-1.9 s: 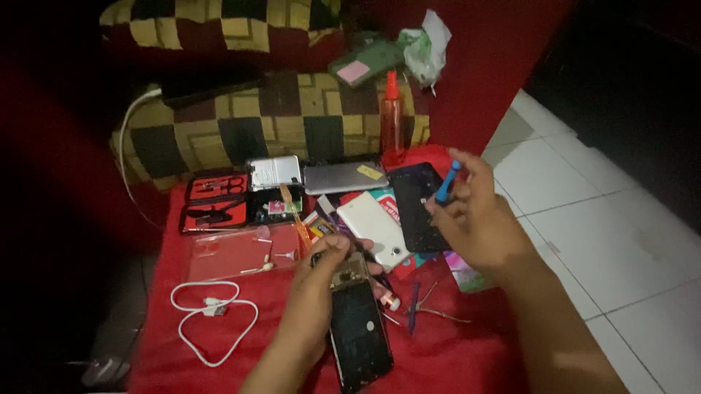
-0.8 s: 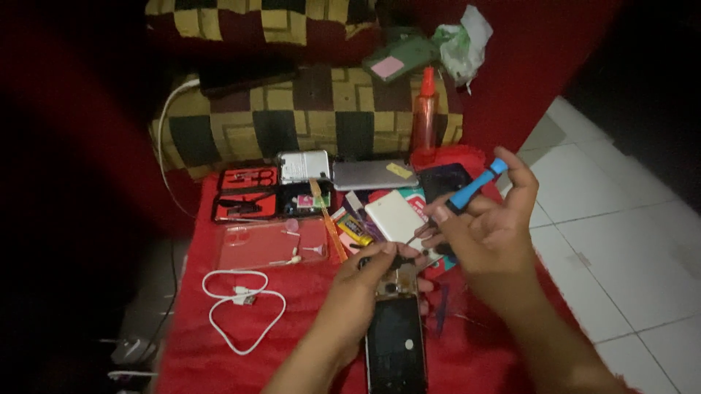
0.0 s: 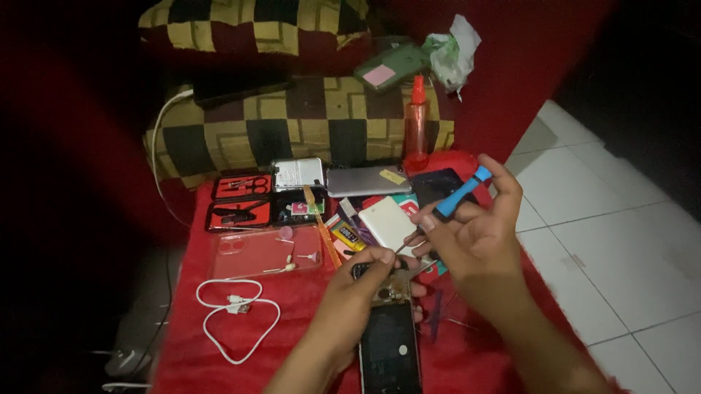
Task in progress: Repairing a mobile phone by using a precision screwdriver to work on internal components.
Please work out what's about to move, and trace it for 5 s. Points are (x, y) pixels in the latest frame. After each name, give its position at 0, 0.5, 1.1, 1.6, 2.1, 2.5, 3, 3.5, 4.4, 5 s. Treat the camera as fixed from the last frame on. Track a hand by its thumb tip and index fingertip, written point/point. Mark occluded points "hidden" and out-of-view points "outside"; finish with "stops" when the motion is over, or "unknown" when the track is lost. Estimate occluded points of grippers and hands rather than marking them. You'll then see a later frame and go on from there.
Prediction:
opened black smartphone: (388, 331) (387, 331) (387, 333) (388, 333) (387, 332) (385, 334) (379, 328) (380, 326) (372, 323) (374, 329)
blue precision screwdriver: (452, 201) (451, 203) (453, 204) (451, 204) (450, 208) (447, 210) (418, 249) (417, 252) (416, 265) (414, 265)
left hand: (385, 255)/(399, 263) (387, 254)/(399, 260) (384, 255)/(396, 267) (383, 252)/(395, 266) (384, 253)/(397, 266) (341, 238)/(397, 257) (298, 239)/(387, 240) (299, 239)/(389, 239) (332, 254)/(379, 231) (337, 253)/(387, 230)
right hand: (431, 224)/(483, 159) (430, 227)/(482, 160) (431, 228)/(487, 161) (426, 229)/(483, 160) (423, 234)/(480, 166) (421, 237)/(476, 169) (398, 261)/(443, 222) (388, 259)/(385, 267) (420, 279)/(443, 273) (426, 285)/(427, 261)

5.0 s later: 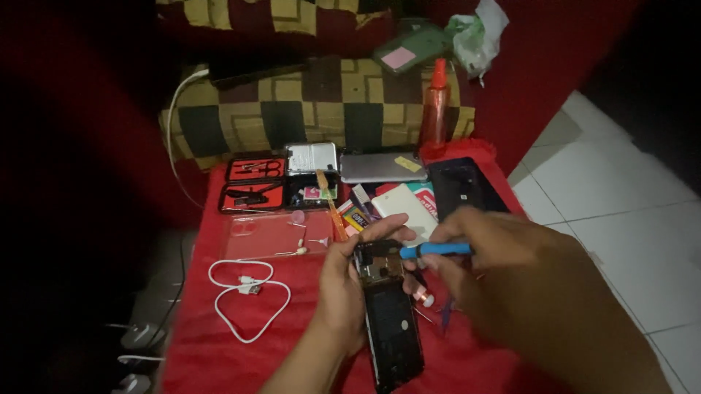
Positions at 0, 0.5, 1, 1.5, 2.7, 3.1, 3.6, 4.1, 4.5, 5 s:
blue precision screwdriver: (432, 251) (427, 245) (540, 169) (496, 186) (465, 194) (469, 192) (470, 194) (468, 195) (459, 202) (461, 201)
left hand: (353, 236)/(404, 215) (345, 230)/(397, 214) (394, 245)/(400, 228) (391, 250)/(401, 228) (393, 240)/(413, 244) (398, 241)/(409, 246) (395, 236)/(409, 245) (397, 238)/(407, 245) (394, 240)/(406, 245) (395, 238)/(402, 240)
right hand: (444, 271)/(446, 247) (435, 261)/(438, 234) (536, 178)/(575, 146) (485, 211)/(510, 148) (453, 210)/(499, 149) (455, 208)/(503, 148) (448, 219)/(503, 151) (446, 219)/(503, 151) (436, 231)/(495, 158) (433, 232)/(497, 156)

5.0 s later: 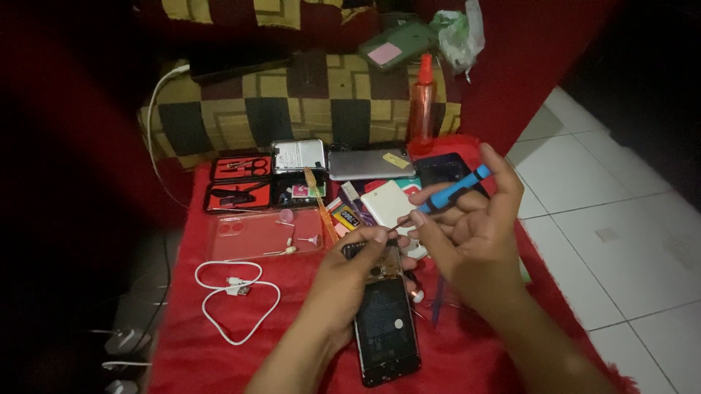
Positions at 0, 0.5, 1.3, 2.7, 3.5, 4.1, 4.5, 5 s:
opened black smartphone: (382, 310) (375, 303) (378, 289) (374, 294) (371, 291) (376, 298) stops
blue precision screwdriver: (447, 195) (452, 196) (437, 215) (413, 227) (387, 232) (400, 233) (399, 228) (459, 203)
left hand: (382, 234)/(390, 236) (332, 239)/(372, 215) (315, 215)/(385, 212) (328, 227)/(378, 201) (325, 226)/(376, 203) (329, 226)/(383, 207) (330, 229)/(380, 209) (358, 225)/(392, 215)
right hand: (420, 226)/(482, 149) (423, 224)/(497, 153) (418, 230)/(480, 195) (424, 245)/(426, 211) (408, 239)/(443, 258) (411, 242)/(437, 248) (408, 248)/(421, 226) (454, 221)/(451, 204)

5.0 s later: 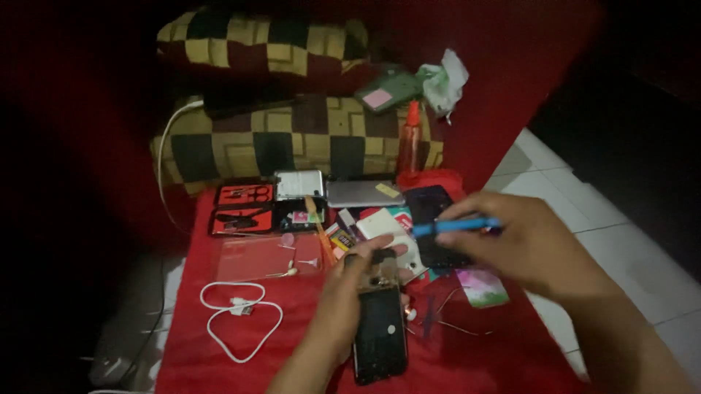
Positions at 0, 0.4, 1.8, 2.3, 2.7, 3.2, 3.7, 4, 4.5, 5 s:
opened black smartphone: (377, 314) (378, 311) (391, 319) (392, 324) (391, 324) (392, 322) (391, 322) (389, 322) (385, 327) (390, 322)
blue precision screwdriver: (449, 227) (494, 206) (470, 218) (460, 221) (463, 228) (422, 265) (435, 250) (430, 255) (437, 270) (462, 239)
left hand: (363, 246)/(391, 238) (383, 259)/(384, 245) (386, 252)/(404, 251) (393, 258)/(407, 261) (373, 251)/(406, 255) (351, 238)/(411, 255) (386, 252)/(405, 250) (387, 256)/(398, 251) (399, 269)/(403, 264) (389, 256)/(397, 255)
right hand: (445, 242)/(442, 228) (491, 213)/(488, 204) (451, 233)/(502, 187) (440, 237)/(488, 191) (441, 243)/(490, 199) (402, 277)/(390, 256) (417, 253)/(421, 242) (406, 266)/(409, 250) (418, 279)/(418, 272) (445, 249)/(465, 224)

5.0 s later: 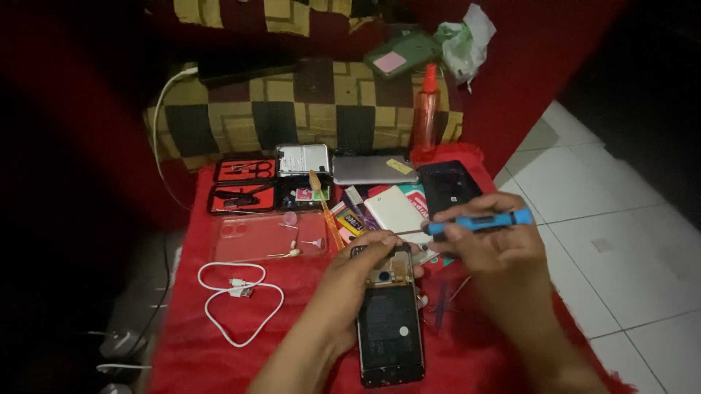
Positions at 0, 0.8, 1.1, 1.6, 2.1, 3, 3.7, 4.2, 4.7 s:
blue precision screwdriver: (473, 223) (474, 220) (472, 220) (472, 221) (472, 223) (469, 222) (467, 225) (466, 222) (454, 233)
left hand: (389, 241)/(398, 239) (381, 235)/(394, 235) (385, 235)/(391, 237) (385, 236)/(390, 239) (381, 237)/(391, 236) (384, 235)/(394, 236) (382, 235)/(394, 236) (357, 215)/(398, 231) (318, 210)/(399, 220)
right hand: (454, 234)/(477, 206) (454, 232)/(508, 191) (452, 232)/(504, 191) (449, 234)/(506, 191) (446, 235)/(511, 199) (438, 234)/(506, 198) (439, 235)/(506, 203) (436, 236)/(504, 191) (426, 243)/(485, 208)

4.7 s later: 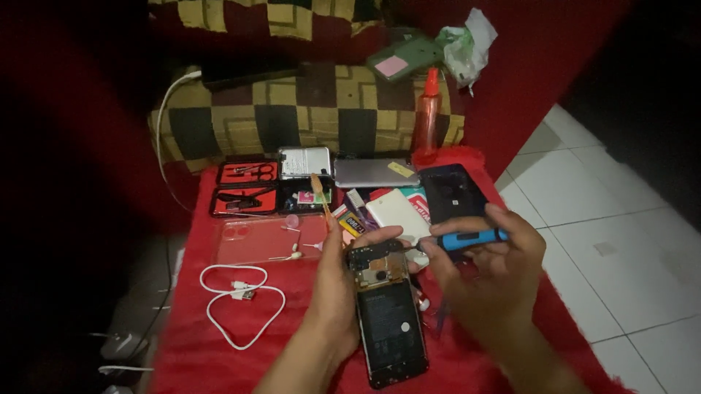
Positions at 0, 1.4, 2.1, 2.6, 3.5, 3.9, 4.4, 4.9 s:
blue precision screwdriver: (460, 241) (454, 242) (458, 239) (471, 235) (472, 230) (473, 215) (469, 220) (462, 220)
left hand: (324, 216)/(405, 227) (329, 221)/(405, 233) (342, 224)/(409, 237) (379, 248)/(398, 248) (389, 241)/(400, 247) (384, 234)/(398, 250) stops
right hand: (432, 250)/(492, 216) (426, 253)/(488, 211) (429, 254)/(488, 198) (448, 246)/(515, 191) (443, 243)/(514, 193) (441, 229)/(483, 189) (434, 239)/(512, 191) (431, 239)/(502, 191)

